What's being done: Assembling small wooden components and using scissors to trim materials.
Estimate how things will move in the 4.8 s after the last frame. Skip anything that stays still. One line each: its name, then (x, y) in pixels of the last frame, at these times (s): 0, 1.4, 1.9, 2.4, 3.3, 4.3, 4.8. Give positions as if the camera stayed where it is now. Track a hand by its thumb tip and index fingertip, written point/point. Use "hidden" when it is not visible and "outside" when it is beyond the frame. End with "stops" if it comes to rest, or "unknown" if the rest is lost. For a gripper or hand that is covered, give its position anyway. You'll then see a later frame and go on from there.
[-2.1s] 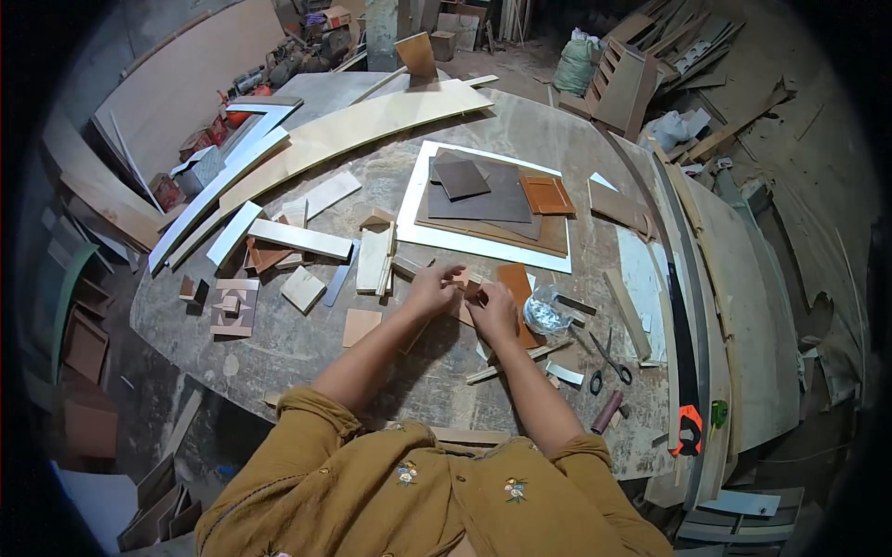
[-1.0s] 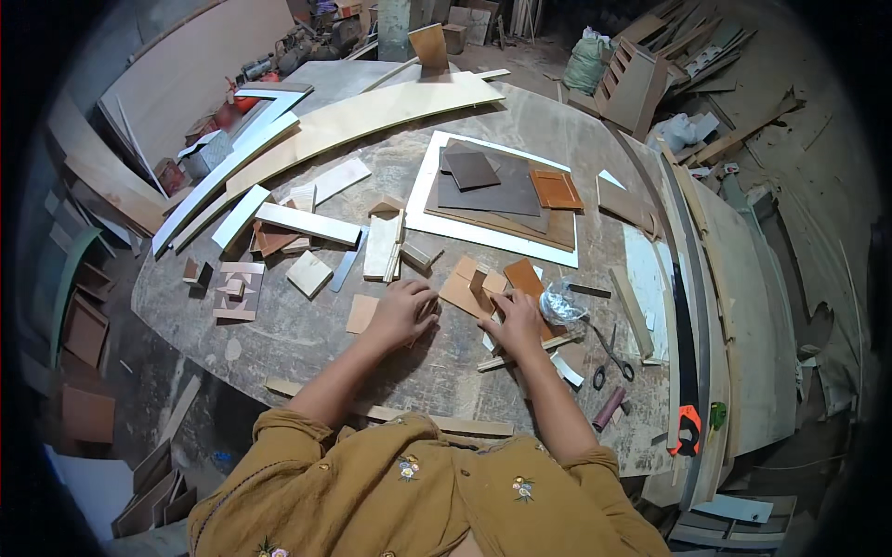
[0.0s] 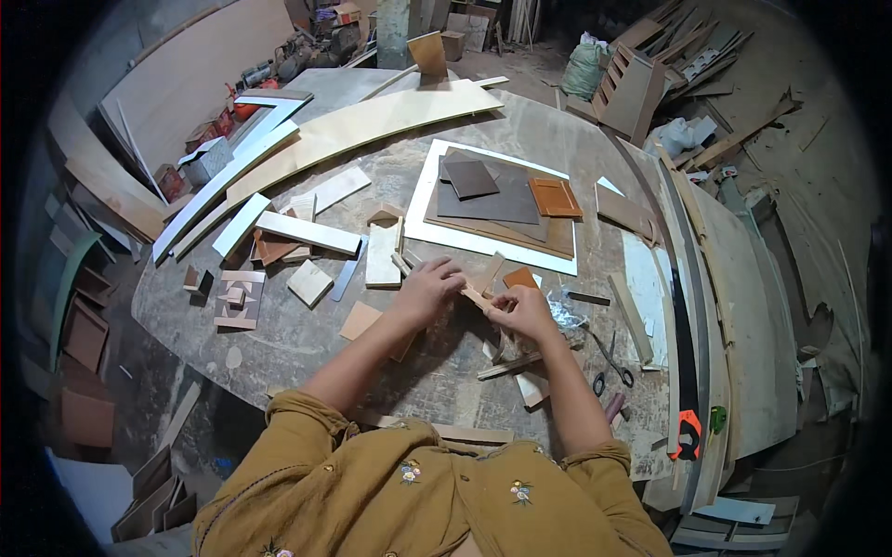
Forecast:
small brown wooden stand assembly: (478, 292) (473, 297) (474, 290) (473, 290) (469, 296) (493, 314) (495, 314)
left hand: (453, 294)/(462, 279) (453, 286)/(452, 286) (455, 282)/(458, 281) (453, 283)/(457, 282) (451, 283)/(455, 282) (471, 298)/(479, 299) (472, 302)/(479, 304)
right hand: (490, 314)/(497, 306) (507, 301)/(504, 304) (479, 309)/(482, 287) (478, 310)/(483, 286) (481, 311)/(481, 288) (533, 289)/(524, 273) (515, 311)/(534, 264)

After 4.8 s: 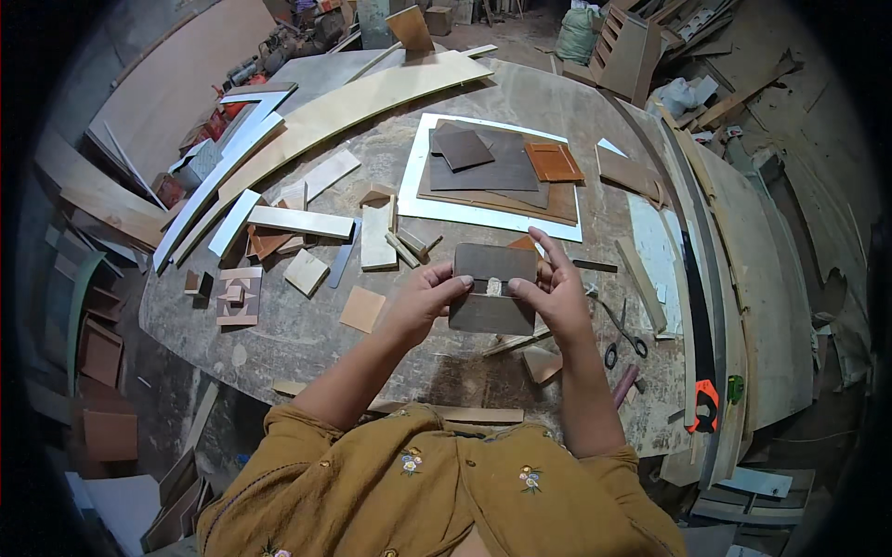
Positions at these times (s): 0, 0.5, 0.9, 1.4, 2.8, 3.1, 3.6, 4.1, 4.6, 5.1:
small brown wooden stand assembly: (493, 288) (497, 288) (498, 288) (492, 283) (477, 290) (472, 292) (456, 280) (453, 274) (468, 289) (481, 302)
small tan veneer piece: hidden hidden hidden hidden hidden hidden (494, 323) (497, 317) (526, 307) (492, 309)
left hand: (468, 278)/(476, 279) (473, 285)/(483, 276) (477, 286)/(486, 280) (472, 279)/(481, 273) (454, 285)/(459, 284) (450, 287)/(456, 284) (433, 276)/(439, 269) (428, 271)/(436, 262) (447, 275)/(456, 269) (462, 293)/(470, 294)
right hand: (514, 284)/(532, 232) (510, 283)/(527, 235) (504, 286)/(521, 237) (514, 289)/(501, 272) (557, 325)/(557, 322) (599, 334)/(595, 344) (563, 335)/(567, 339) (506, 326)/(506, 318) (532, 306)/(532, 306) (505, 308)/(501, 304)

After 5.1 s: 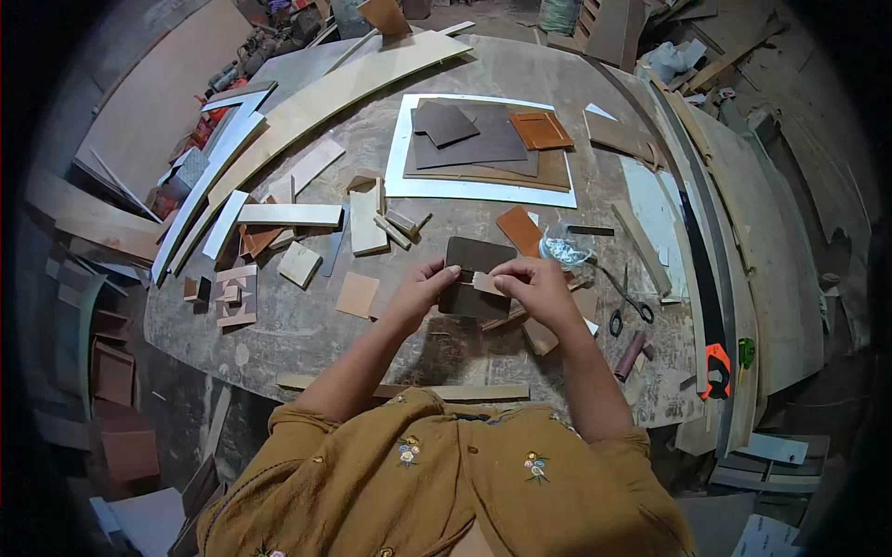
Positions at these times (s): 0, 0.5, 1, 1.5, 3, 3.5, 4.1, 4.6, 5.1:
small brown wooden stand assembly: (477, 277) (478, 282) (478, 279) (462, 254) (464, 265) stops
small tan veneer piece: (486, 283) (482, 283) (482, 281) (532, 269) (513, 307) (506, 285) (496, 291) (515, 291) (514, 305)
black-handled scissors: (624, 301) (624, 301) (624, 301) (624, 301) (624, 301) (618, 292) (636, 310) (552, 346) (537, 350)
left hand: (455, 269)/(464, 269) (461, 273)/(471, 272) (462, 271)/(472, 267) (438, 251)/(448, 242) (505, 318)/(510, 315) (499, 294)/(505, 299) (489, 301)/(494, 302) (508, 299)/(512, 304) (507, 311)/(510, 318)
right hand: (500, 281)/(496, 277) (497, 280)/(498, 272) (496, 280)/(495, 274) (543, 273)/(542, 254) (517, 321)/(520, 315) (616, 316)/(634, 300) (636, 328)/(642, 319) (553, 381)/(556, 351) (542, 383)/(540, 358)

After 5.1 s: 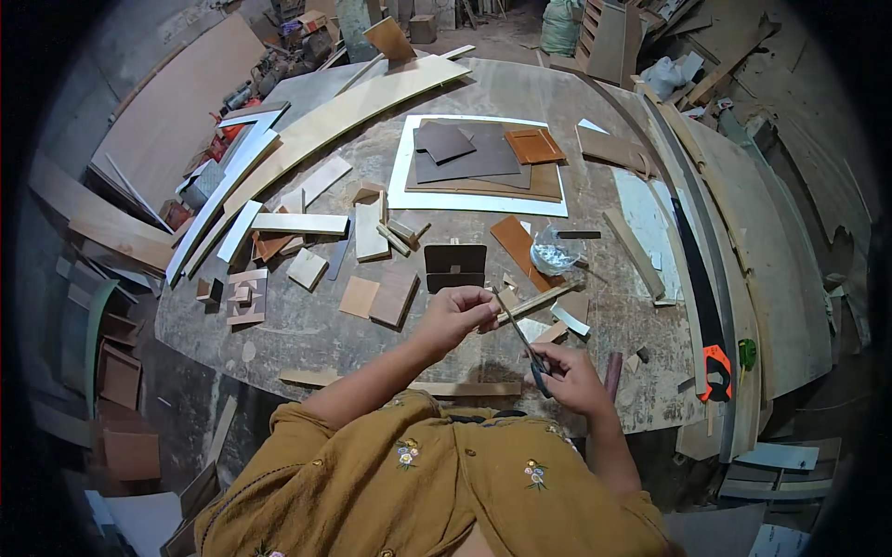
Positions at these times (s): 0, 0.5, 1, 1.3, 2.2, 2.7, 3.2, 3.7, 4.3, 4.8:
small tan veneer piece: (502, 299) (498, 300) (497, 316) (494, 318) (494, 287) (493, 302) (493, 305) (492, 306) (499, 317) (474, 285)
black-handled scissors: (527, 345) (527, 351) (526, 359) (525, 359) (525, 346) (519, 348) (518, 350) (536, 340) (571, 327) (571, 327)
left hand: (496, 305)/(500, 314) (489, 302)/(498, 298) (502, 317)/(501, 311) (500, 319)/(499, 314) (487, 288)/(489, 290) (486, 298)/(487, 301) (486, 301)/(485, 303) (485, 302)/(486, 302) (484, 321)/(485, 286) (436, 290)/(436, 264)
right hand: (533, 379)/(531, 354) (532, 380)/(530, 358) (530, 388)/(532, 361) (527, 387)/(531, 363) (521, 376)/(532, 352) (514, 374)/(521, 354) (512, 375)/(518, 357) (532, 362)/(538, 344) (523, 325)/(523, 308) (477, 286)/(477, 284)

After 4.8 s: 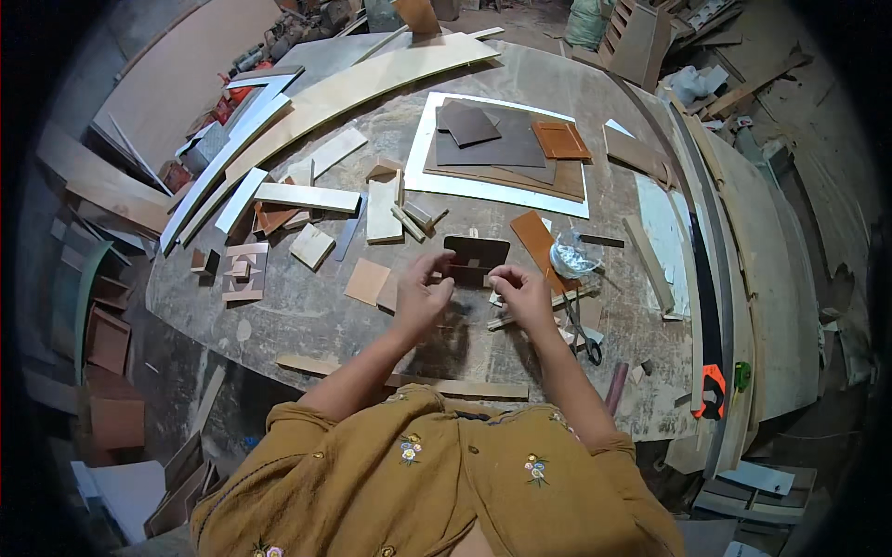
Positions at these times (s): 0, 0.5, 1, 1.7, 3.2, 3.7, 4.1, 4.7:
small brown wooden stand assembly: (474, 260) (470, 250) (474, 241) (476, 246) (483, 254) (485, 254) (487, 258) (481, 263)
small tan veneer piece: (489, 280) (476, 261) (480, 243) (478, 246) (491, 255) (488, 256) (489, 259) (485, 266)
left hand: (450, 283)/(452, 255) (454, 257)/(453, 238) (465, 232)/(471, 227) (465, 230)/(475, 225) (485, 255)/(485, 230) (484, 256)/(485, 233) (485, 261)/(484, 238) (471, 246)/(481, 244)
right hand: (492, 281)/(491, 279) (481, 261)/(490, 262) (487, 242)/(497, 244) (489, 245)/(494, 240) (506, 254)/(509, 245) (502, 262)/(505, 249) (503, 267)/(506, 253) (496, 269)/(498, 261)

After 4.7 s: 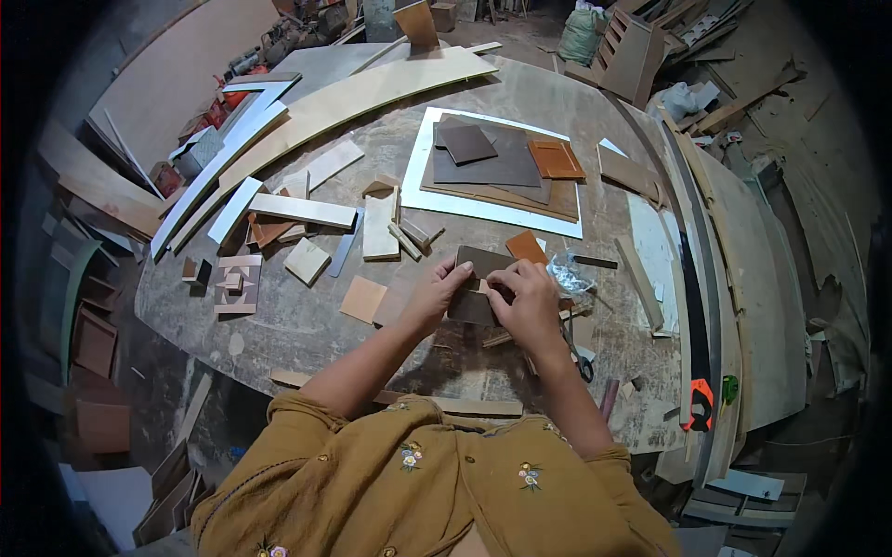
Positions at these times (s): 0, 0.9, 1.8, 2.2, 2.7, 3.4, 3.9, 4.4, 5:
small brown wooden stand assembly: (479, 284) (474, 245) (473, 261) stops
small tan veneer piece: (484, 287) (533, 303) (520, 312) (511, 319) (512, 331) (511, 315) (521, 317) (529, 307) (529, 314)
black-handled scissors: (577, 355) (577, 355) (577, 355) (577, 355) (577, 355) (570, 360) (569, 367) (538, 363) (537, 360)
left hand: (469, 267)/(479, 265) (456, 236)/(461, 227) (491, 301)/(493, 291) (503, 322)/(507, 321) (509, 334)/(511, 334) (503, 307)/(503, 310) (510, 312)/(511, 315) (528, 325)/(528, 330) (529, 332)/(530, 337)
right hand: (494, 291)/(496, 282) (532, 306)/(535, 297) (525, 315)/(530, 308) (516, 325)/(521, 325) (521, 334)/(520, 335) (563, 384)/(586, 361) (568, 388)/(574, 369) (511, 386)/(538, 350) (509, 387)/(535, 350)

